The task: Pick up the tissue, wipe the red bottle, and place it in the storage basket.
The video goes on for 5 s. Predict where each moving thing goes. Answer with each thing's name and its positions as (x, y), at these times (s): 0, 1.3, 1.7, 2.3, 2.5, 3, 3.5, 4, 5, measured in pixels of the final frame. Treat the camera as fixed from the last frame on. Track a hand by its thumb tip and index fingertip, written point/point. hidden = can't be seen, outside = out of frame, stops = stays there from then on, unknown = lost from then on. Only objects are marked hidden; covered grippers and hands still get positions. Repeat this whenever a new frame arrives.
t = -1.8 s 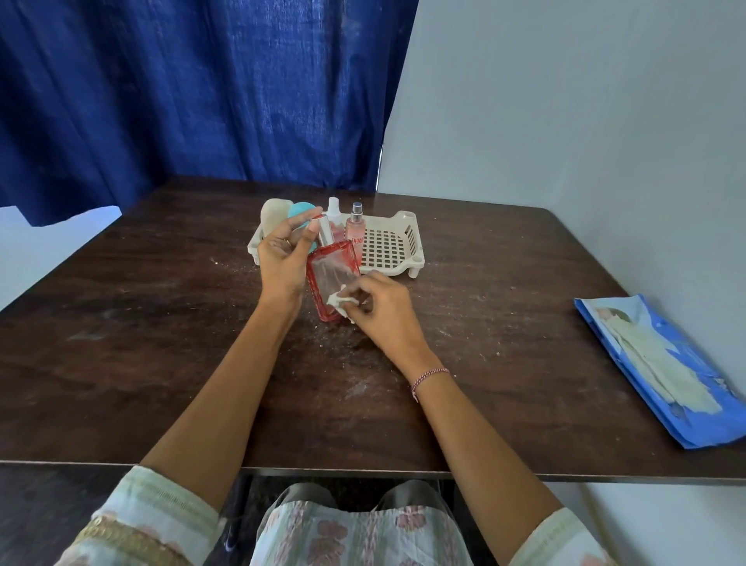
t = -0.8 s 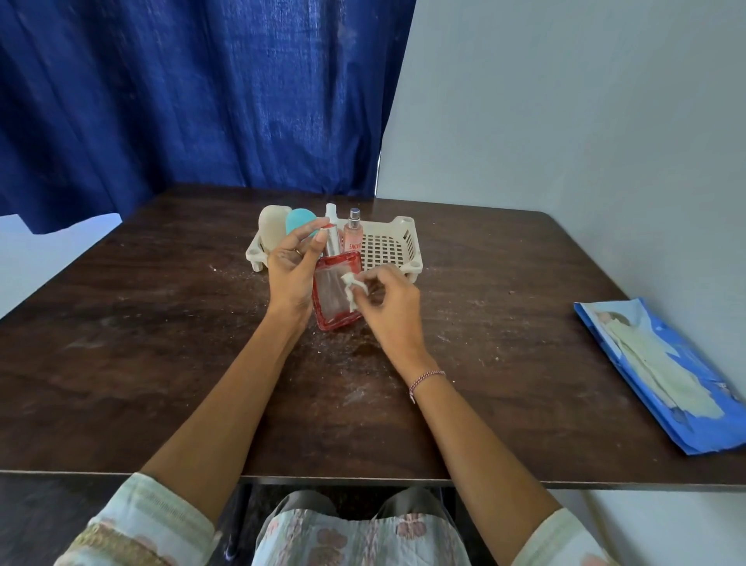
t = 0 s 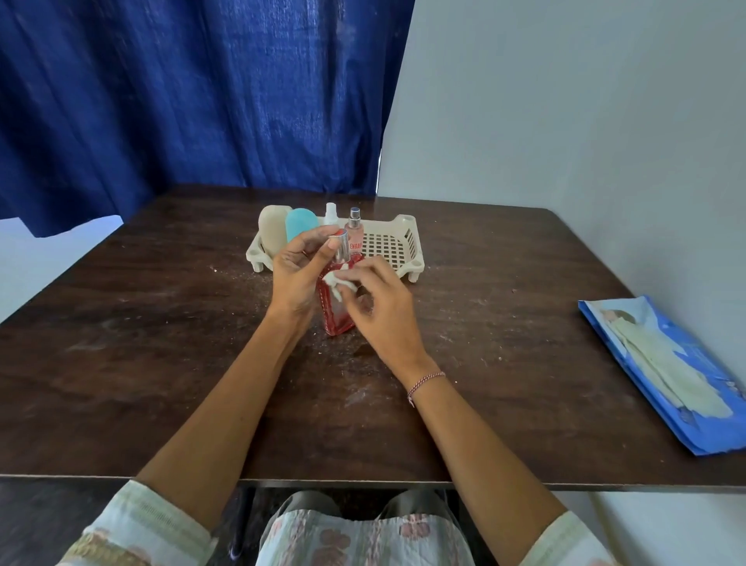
red glass perfume bottle: (337, 296) (345, 295) (346, 294) (342, 292) (342, 291) (338, 300) (325, 305) (326, 305) (317, 275)
crumpled white tissue: (338, 282) (362, 280) (372, 268) (365, 268) (368, 269) (354, 274) (335, 293) (338, 294) (328, 318)
left hand: (338, 242)/(340, 228) (350, 247)/(354, 229) (351, 248)/(355, 229) (344, 246)/(350, 227) (339, 244)/(345, 229) (350, 237)/(340, 226) (326, 231)/(332, 224) (327, 233)/(330, 230) (296, 226)/(294, 221)
right hand: (342, 284)/(341, 270) (371, 278)/(365, 263) (373, 255)/(369, 246) (364, 258)/(359, 248) (371, 264)/(365, 253) (353, 271)/(354, 257) (341, 294)/(344, 283) (341, 295)/(343, 283) (328, 318)/(332, 305)

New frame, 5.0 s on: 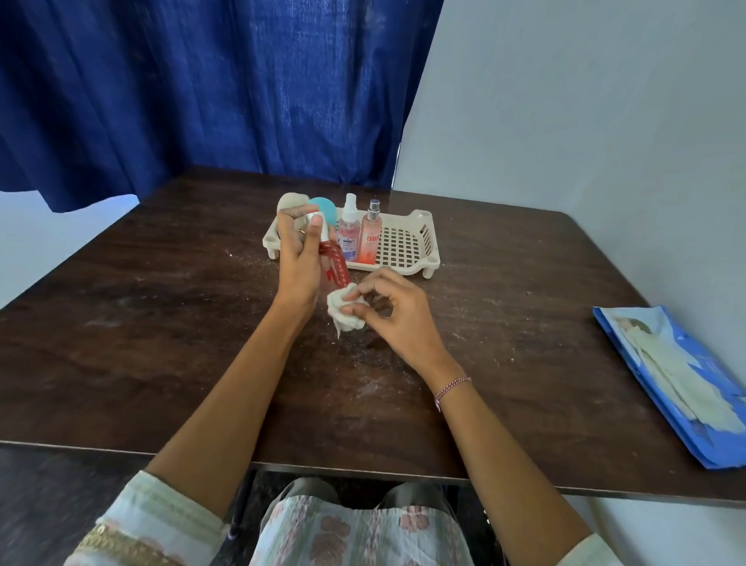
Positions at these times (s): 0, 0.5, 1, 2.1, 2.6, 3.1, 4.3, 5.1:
red glass perfume bottle: (335, 266) (328, 269) (322, 274) (325, 275) (333, 278) (335, 277) (338, 287) (337, 283)
crumpled white tissue: (344, 309) (341, 323) (336, 324) (331, 299) (342, 297) (337, 300) (359, 265) (372, 262)
left hand: (317, 216)/(315, 210) (319, 218)/(319, 215) (312, 216)/(321, 216) (320, 220)/(330, 220) (328, 224)/(341, 214) (336, 227)/(346, 212) (351, 230)/(365, 218) (339, 228)/(359, 224)
right hand: (344, 309)/(349, 297) (341, 324)/(344, 305) (342, 316)/(336, 300) (344, 309)/(334, 286) (350, 299)/(344, 285) (341, 304)/(334, 289) (361, 269)/(356, 250) (369, 260)/(367, 244)

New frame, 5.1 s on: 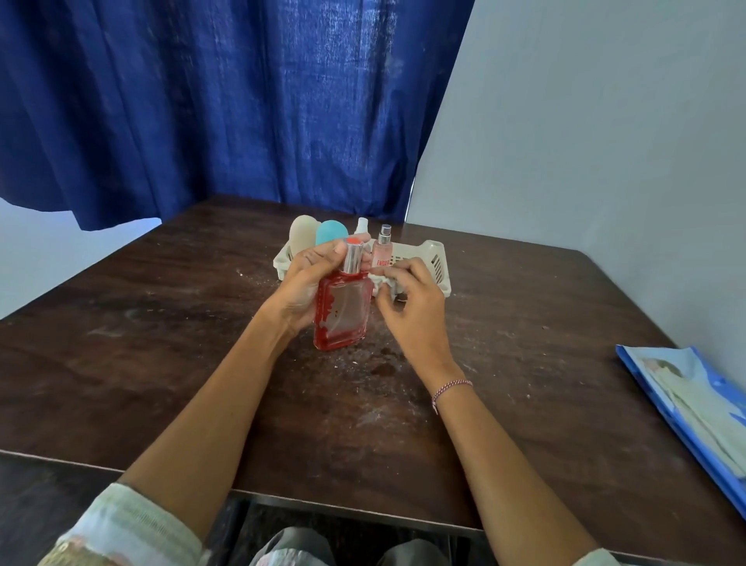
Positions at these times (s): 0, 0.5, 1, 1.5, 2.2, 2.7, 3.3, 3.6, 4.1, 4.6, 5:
red glass perfume bottle: (344, 303) (343, 303) (341, 304) (339, 302) (337, 302) (338, 304) (344, 311) (326, 298) (324, 298) (303, 288) (319, 296)
crumpled white tissue: (381, 284) (378, 285) (370, 285) (375, 288) (359, 306) (360, 302) (379, 284) (365, 312) (363, 316) (349, 323) (352, 300)
left hand: (349, 247)/(369, 245) (350, 245)/(372, 246) (344, 242)/(370, 244) (340, 241)/(363, 238) (330, 238)/(351, 238) (331, 239)/(351, 240) (343, 244)/(360, 234) (316, 230)/(329, 218) (314, 233)/(326, 219) (292, 223)/(304, 210) (310, 235)/(319, 223)
right hand: (378, 281)/(376, 266) (375, 277)/(378, 261) (363, 286)/(369, 271) (362, 283)/(368, 274) (356, 303)/(356, 288) (358, 303)/(356, 289) (373, 284)/(375, 264) (359, 313)/(358, 294) (356, 315)/(355, 297) (344, 327)/(341, 305) (348, 301)/(348, 283)

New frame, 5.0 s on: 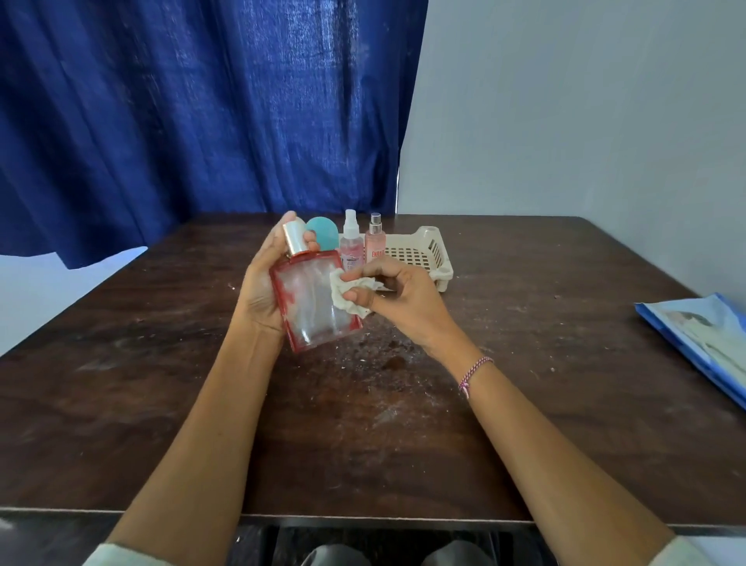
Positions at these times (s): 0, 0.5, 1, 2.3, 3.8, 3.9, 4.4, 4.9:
red glass perfume bottle: (315, 295) (303, 278) (297, 273) (312, 273) (339, 305) (346, 304) (360, 304) (358, 307)
crumpled white tissue: (350, 293) (350, 273) (343, 277) (358, 267) (350, 269) (352, 268) (383, 236) (391, 235)
left hand: (295, 231)/(303, 217) (258, 245)/(276, 245) (256, 251)/(273, 247) (263, 242)/(284, 242) (351, 238)/(356, 220) (354, 239)/(355, 222) (363, 242)/(366, 229) (379, 290)/(373, 227)
right hand: (345, 294)/(342, 275) (348, 270)/(355, 263) (345, 274)/(349, 259) (361, 261)/(362, 244) (356, 272)/(346, 261) (361, 269)/(351, 258) (394, 232)/(392, 221) (399, 231)/(399, 222)

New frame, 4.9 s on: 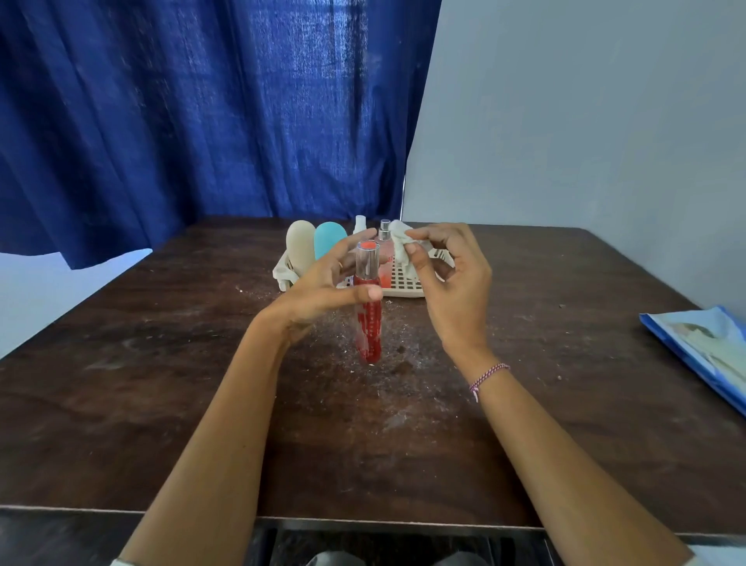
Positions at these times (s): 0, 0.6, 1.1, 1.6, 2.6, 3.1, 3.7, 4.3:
red glass perfume bottle: (368, 313) (374, 311) (386, 310) (392, 311) (385, 308) (380, 309) stops
crumpled white tissue: (403, 243) (370, 270) (400, 244) (404, 248) (411, 255) (386, 255) (379, 249) (368, 269)
left hand: (392, 296)/(384, 235) (399, 325)/(395, 275) (420, 323)/(389, 259) (423, 319)/(393, 262) (416, 321)/(386, 263) (418, 323)/(381, 253) (415, 321)/(384, 260) (395, 324)/(387, 288)
right hand: (412, 239)/(411, 230) (379, 283)/(372, 264) (405, 243)/(398, 233) (402, 280)/(367, 254) (412, 237)/(400, 261) (366, 254)/(371, 250) (358, 244)/(362, 225) (388, 287)/(390, 264)

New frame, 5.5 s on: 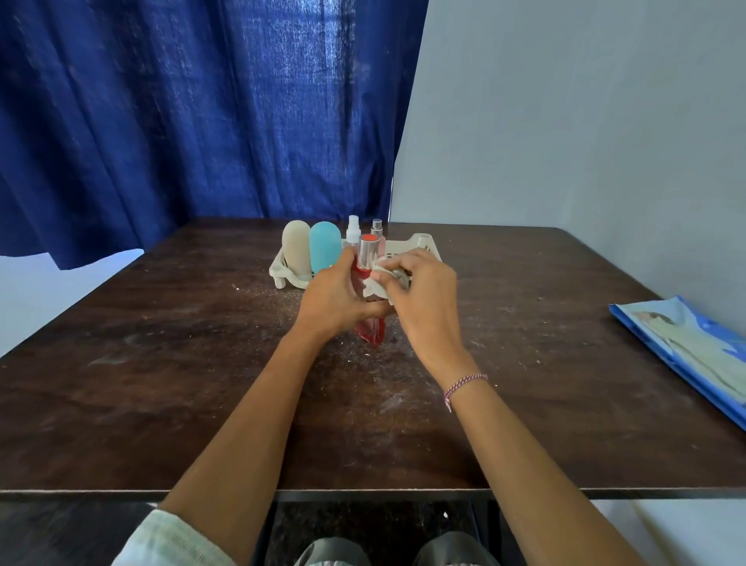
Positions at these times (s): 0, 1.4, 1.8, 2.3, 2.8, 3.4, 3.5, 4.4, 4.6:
red glass perfume bottle: (369, 296) (372, 304) (369, 296) (331, 267) (333, 264) (334, 266) (332, 264) (360, 269) (374, 274)
crumpled white tissue: (380, 281) (391, 294) (380, 305) (372, 295) (387, 295) (384, 314) (383, 325) (374, 349) (374, 349)
left hand: (394, 300)/(369, 261) (376, 250)/(386, 241) (362, 241)/(366, 272) (293, 233)/(327, 243) (304, 240)/(343, 243) (289, 238)/(332, 240) (284, 236)/(329, 237) (324, 226)/(347, 248) (346, 223)/(363, 247)
right hand: (375, 268)/(380, 258) (382, 292)/(385, 273) (375, 313)/(374, 294) (370, 302)/(369, 275) (397, 283)/(391, 272) (387, 300)/(383, 291) (384, 311)/(376, 304) (369, 300)/(391, 285) (362, 295)/(385, 263)

